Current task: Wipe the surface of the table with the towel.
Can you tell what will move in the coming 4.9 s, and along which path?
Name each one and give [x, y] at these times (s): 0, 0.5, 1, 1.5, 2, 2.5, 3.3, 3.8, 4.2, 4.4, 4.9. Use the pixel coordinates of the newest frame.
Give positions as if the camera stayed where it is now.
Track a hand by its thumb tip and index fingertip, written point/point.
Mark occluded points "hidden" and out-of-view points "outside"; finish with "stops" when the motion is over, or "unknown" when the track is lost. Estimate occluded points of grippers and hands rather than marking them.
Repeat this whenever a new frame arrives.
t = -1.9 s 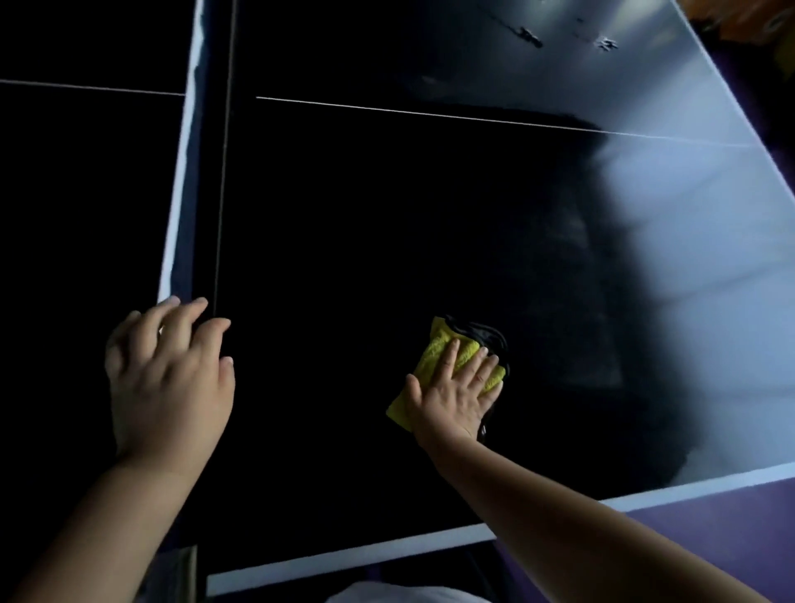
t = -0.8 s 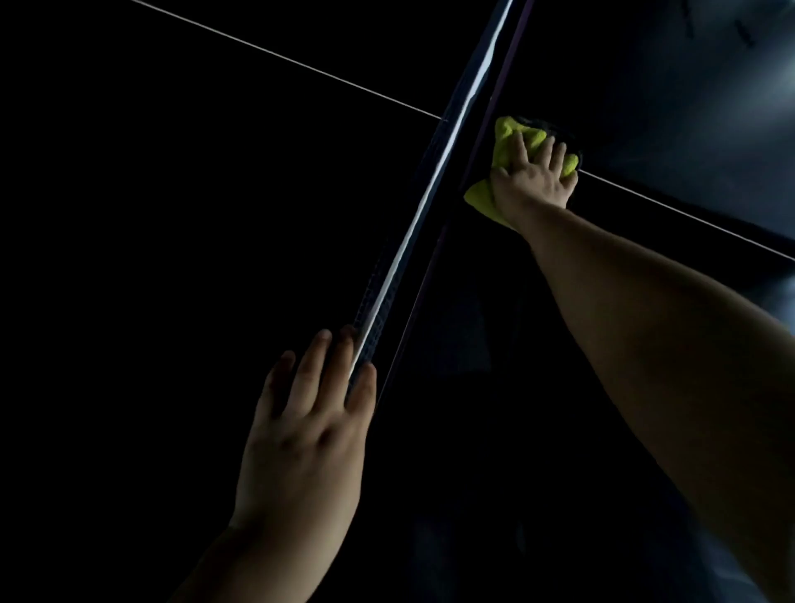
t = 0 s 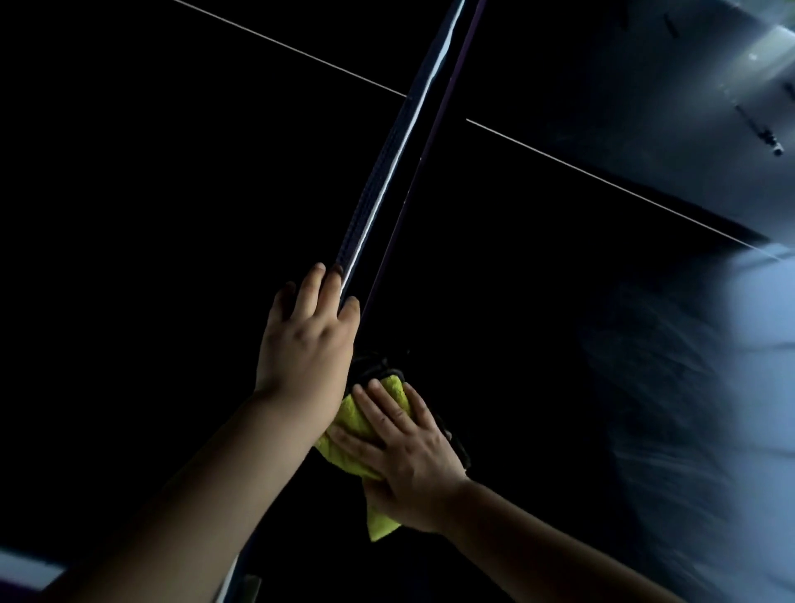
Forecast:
yellow towel with dark trim: [379, 435] [493, 229] [575, 233] [465, 473] [515, 583] [685, 318] [761, 473] outside outside outside outside
left hand: [328, 348]/[341, 307] [425, 307]/[413, 269] [422, 380]/[427, 330] outside/[381, 555] outside/[464, 567] [651, 479]/[645, 429] outside/[695, 556] outside outside outside outside
right hand: [363, 483]/[329, 424] [490, 250]/[469, 205] [559, 246]/[561, 203] [446, 517]/[431, 442] outside/[476, 585] [691, 343]/[661, 296] [758, 512]/[729, 443] outside outside/[794, 574] outside outside

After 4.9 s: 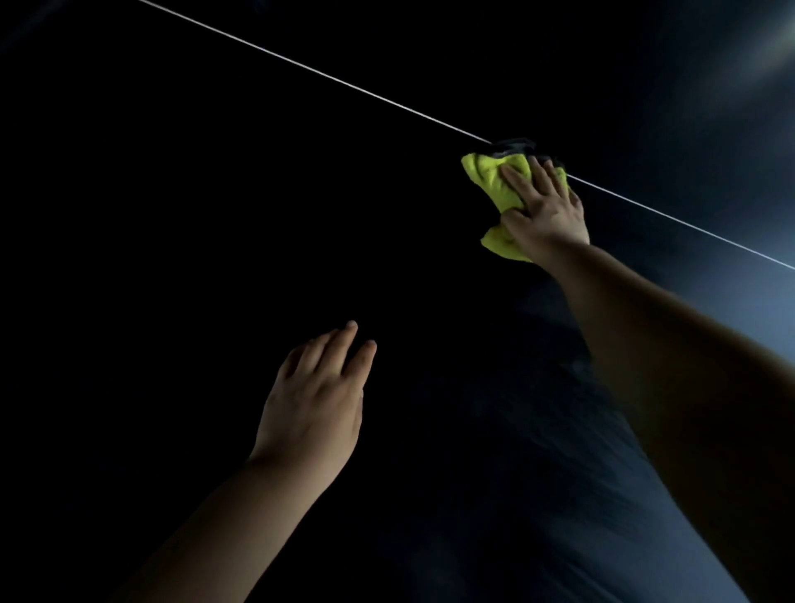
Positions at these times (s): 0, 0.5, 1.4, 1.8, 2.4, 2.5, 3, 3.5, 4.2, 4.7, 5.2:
yellow towel with dark trim: [515, 199] [419, 402] [432, 581] [641, 306] [729, 395] [706, 451] outside outside [781, 305] outside outside
left hand: [349, 403]/[358, 350] [233, 566]/[243, 508] outside [565, 530]/[556, 471] [575, 597]/[568, 539] outside/[565, 589] outside outside [786, 602]/[727, 550] outside outside
right hand: [506, 216]/[505, 167] [386, 449]/[394, 363] outside/[408, 555] [641, 333]/[621, 274] [711, 434]/[692, 358] [689, 498]/[669, 413] outside outside [778, 334]/[755, 277] outside/[777, 519] outside

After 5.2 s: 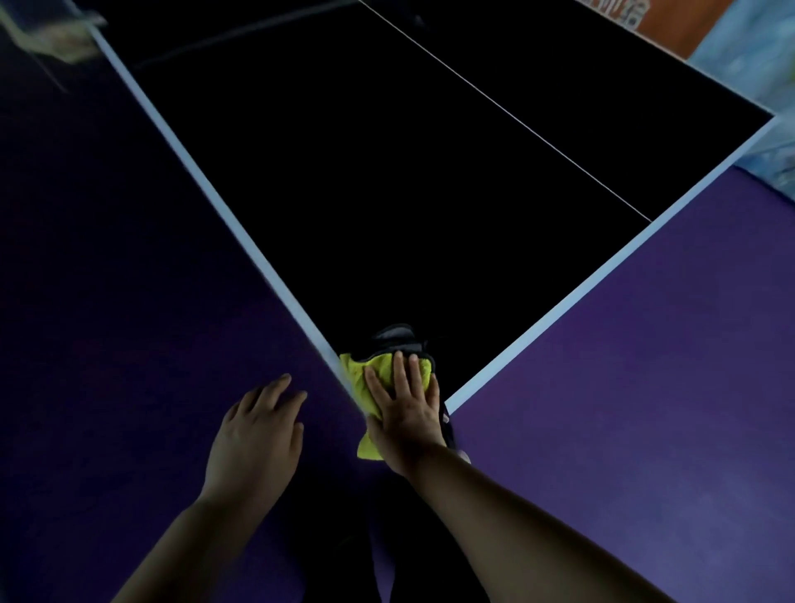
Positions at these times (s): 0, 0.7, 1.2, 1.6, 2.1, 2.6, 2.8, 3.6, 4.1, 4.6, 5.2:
yellow towel with dark trim: [391, 389] [562, 403] outside outside outside outside outside outside outside outside [692, 25]
left hand: [292, 439]/[294, 403] [525, 402]/[525, 336] outside outside outside outside outside outside outside outside [714, 30]/[706, 44]
right hand: [371, 408]/[371, 360] [584, 457]/[573, 380] outside outside outside outside outside outside outside outside [676, 4]/[667, 11]

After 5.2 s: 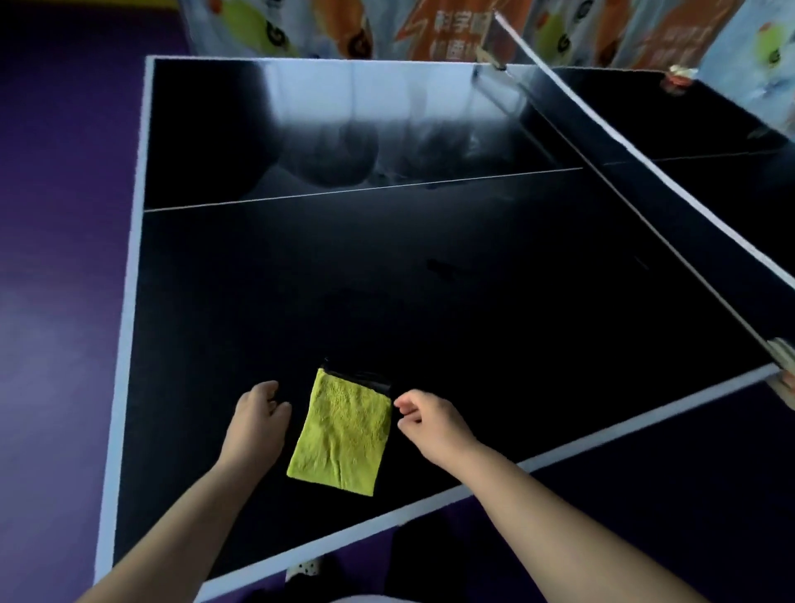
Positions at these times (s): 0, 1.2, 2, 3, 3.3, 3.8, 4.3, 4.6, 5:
yellow towel with dark trim: [344, 430] [228, 559] [124, 512] [165, 204] [202, 211] [211, 333] [212, 521] [217, 562] [234, 491]
left hand: [285, 403]/[272, 383] outside [48, 586]/[25, 565] [185, 332]/[119, 307] [185, 334]/[122, 308] [155, 349]/[122, 326] [119, 543]/[84, 515] outside/[86, 572] [167, 539]/[136, 500]
right hand: [401, 419]/[394, 402] [210, 553]/[224, 501] [88, 565]/[60, 519] [147, 217]/[138, 195] [185, 223]/[183, 201] [188, 356]/[177, 320] [191, 557]/[165, 511] outside/[180, 546] [207, 523]/[187, 476]

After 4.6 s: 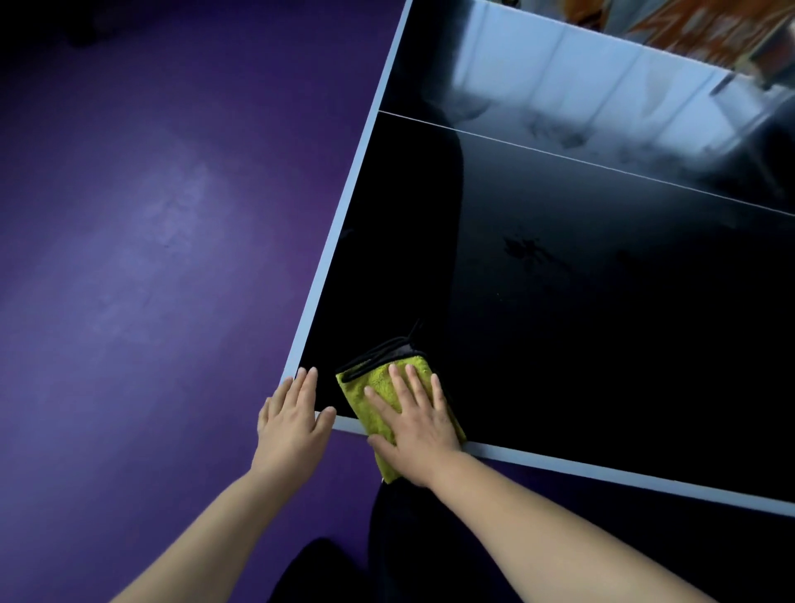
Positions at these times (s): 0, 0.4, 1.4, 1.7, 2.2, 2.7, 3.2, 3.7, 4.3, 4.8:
yellow towel with dark trim: [397, 404] [409, 364] [470, 142] [495, 147] [504, 242] [492, 372] [523, 381] [529, 250] [532, 165] [548, 163]
left hand: [326, 398]/[310, 359] [360, 368]/[345, 329] [473, 261]/[441, 207] [472, 266]/[442, 207] [466, 245]/[442, 212] [437, 342]/[416, 318] [487, 334]/[468, 308] [508, 254]/[487, 227] [538, 250]/[496, 210] [538, 258]/[497, 212]
right hand: [371, 431]/[367, 379] [382, 375]/[375, 333] [451, 143]/[452, 123] [478, 147]/[478, 130] [483, 243]/[485, 217] [467, 382]/[460, 342] [495, 390]/[485, 346] [510, 249]/[513, 222] [514, 161]/[517, 144] [536, 161]/[537, 146]

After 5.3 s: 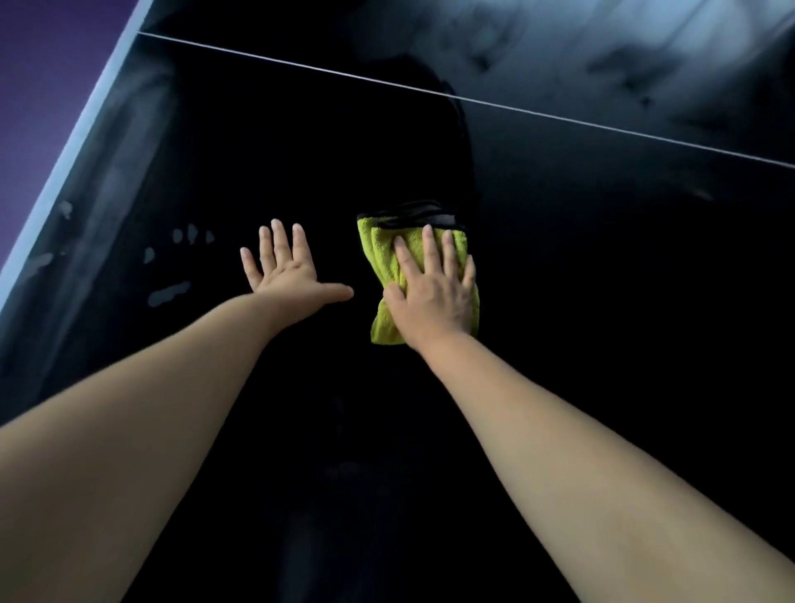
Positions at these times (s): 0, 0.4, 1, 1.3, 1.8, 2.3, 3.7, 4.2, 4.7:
yellow towel with dark trim: [417, 272] [391, 471] [399, 591] [449, 384] [493, 173] [494, 120] outside [573, 382] [583, 227]
left hand: [353, 293]/[294, 222] [309, 381]/[293, 326] [294, 469]/[273, 414] [375, 378]/[355, 328] [422, 280]/[397, 261] [424, 276]/[396, 257] [489, 422]/[468, 376] [526, 316]/[509, 288] [536, 262]/[514, 251]
right hand: [388, 280]/[400, 234] [347, 485]/[361, 415] [346, 601]/[378, 503] [407, 382]/[432, 323] [463, 167]/[478, 133] [473, 118]/[479, 88] outside/[511, 545] [535, 377]/[561, 322] [556, 219]/[570, 180]

